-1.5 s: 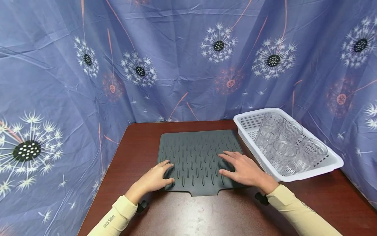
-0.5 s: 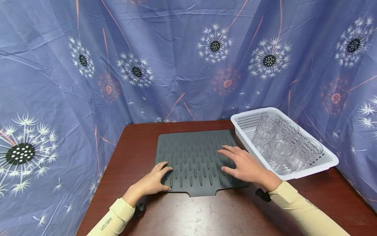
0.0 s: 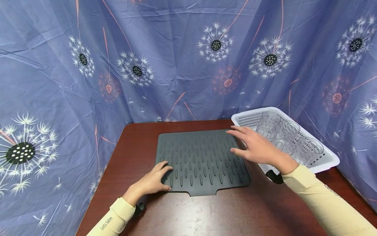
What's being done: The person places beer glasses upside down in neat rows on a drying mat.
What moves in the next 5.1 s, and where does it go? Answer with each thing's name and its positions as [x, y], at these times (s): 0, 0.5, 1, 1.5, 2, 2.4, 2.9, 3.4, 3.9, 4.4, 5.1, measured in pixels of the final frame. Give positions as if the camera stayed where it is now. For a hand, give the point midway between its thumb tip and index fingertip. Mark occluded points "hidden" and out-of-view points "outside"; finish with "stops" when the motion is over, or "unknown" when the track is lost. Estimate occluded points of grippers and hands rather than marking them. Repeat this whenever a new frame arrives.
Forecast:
clear ribbed beer mug: [267, 123] [267, 123] [267, 123] [267, 123] [267, 123] [267, 123] [264, 124] [263, 122] [264, 114] [262, 106] [246, 106]
right hand: [232, 141] [243, 121] [251, 105] [258, 104] [265, 112] [267, 115] [269, 117] [270, 114] [271, 105] [270, 96] [259, 97]

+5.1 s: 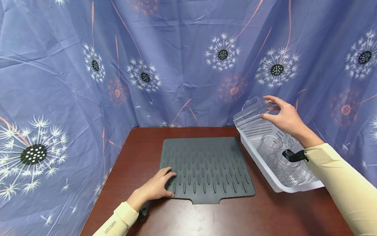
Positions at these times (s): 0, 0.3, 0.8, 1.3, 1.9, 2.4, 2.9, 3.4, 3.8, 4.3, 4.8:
clear ribbed beer mug: [252, 115] [243, 123] [232, 137] [223, 144] [216, 151] [212, 156] [206, 160] [202, 162] stops
left hand: [178, 185] [178, 185] [178, 185] [179, 184] [181, 180] [187, 173] [190, 162] [192, 161] [193, 162] [194, 163] [191, 159]
right hand: [265, 106] [259, 113] [252, 128] [243, 137] [234, 145] [231, 150] [224, 154] [220, 156] stops

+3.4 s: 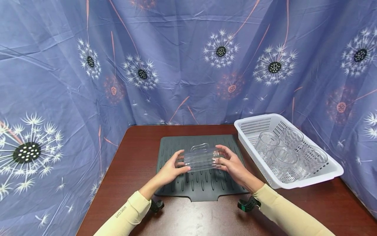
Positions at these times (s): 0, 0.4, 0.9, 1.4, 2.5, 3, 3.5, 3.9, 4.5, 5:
clear ribbed beer mug: [201, 159] [200, 160] [200, 160] [198, 159] [188, 153] [180, 150] [176, 147] [172, 144] [169, 142] [169, 140]
left hand: [190, 159] [192, 160] [192, 161] [190, 156] [180, 148] [175, 143] [172, 139] [170, 136] [169, 133] [170, 131]
right hand: [219, 154] [218, 154] [218, 155] [217, 154] [219, 153] [229, 146] [238, 140] [244, 136] [257, 132] [260, 135]

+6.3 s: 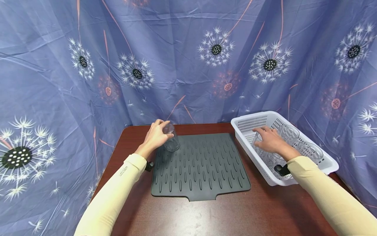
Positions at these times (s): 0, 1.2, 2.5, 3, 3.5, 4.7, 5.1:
clear ribbed beer mug: [262, 144] [262, 144] [263, 143] [262, 142] [261, 140] [259, 131] [258, 128]
left hand: [175, 127] [178, 129] [171, 149] [176, 160] [178, 170] [179, 176] [179, 176]
right hand: [258, 137] [258, 137] [258, 137] [259, 136] [260, 133] [264, 123] [266, 118]

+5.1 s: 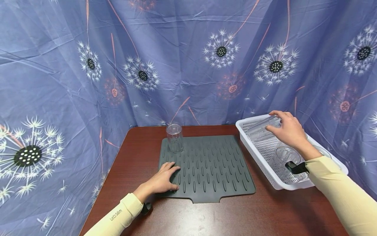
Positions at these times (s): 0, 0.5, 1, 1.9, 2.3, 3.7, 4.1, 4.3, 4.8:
clear ribbed beer mug: [263, 130] [258, 128] [248, 130] [229, 142] [224, 147] [212, 163] [210, 163] [208, 163] [207, 161]
left hand: [183, 177] [183, 178] [182, 178] [183, 177] [183, 178] [192, 169] [196, 163] [198, 162] [201, 161]
right hand: [271, 120] [268, 119] [261, 120] [244, 132] [236, 139] [224, 152] [222, 153] stops

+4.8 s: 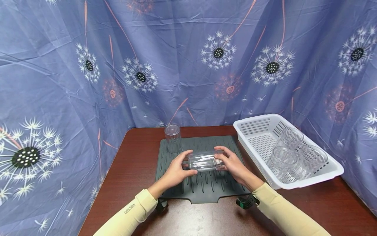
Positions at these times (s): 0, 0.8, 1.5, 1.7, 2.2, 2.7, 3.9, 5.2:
clear ribbed beer mug: [205, 161] [204, 158] [200, 155] [200, 153] [200, 149] [201, 144] [202, 139] [204, 138]
left hand: [199, 161] [199, 156] [197, 150] [197, 147] [198, 142] [201, 137] [207, 129] [210, 130]
right hand: [218, 152] [220, 150] [234, 150] [241, 150] [256, 149] [269, 150] [273, 155] [273, 155]

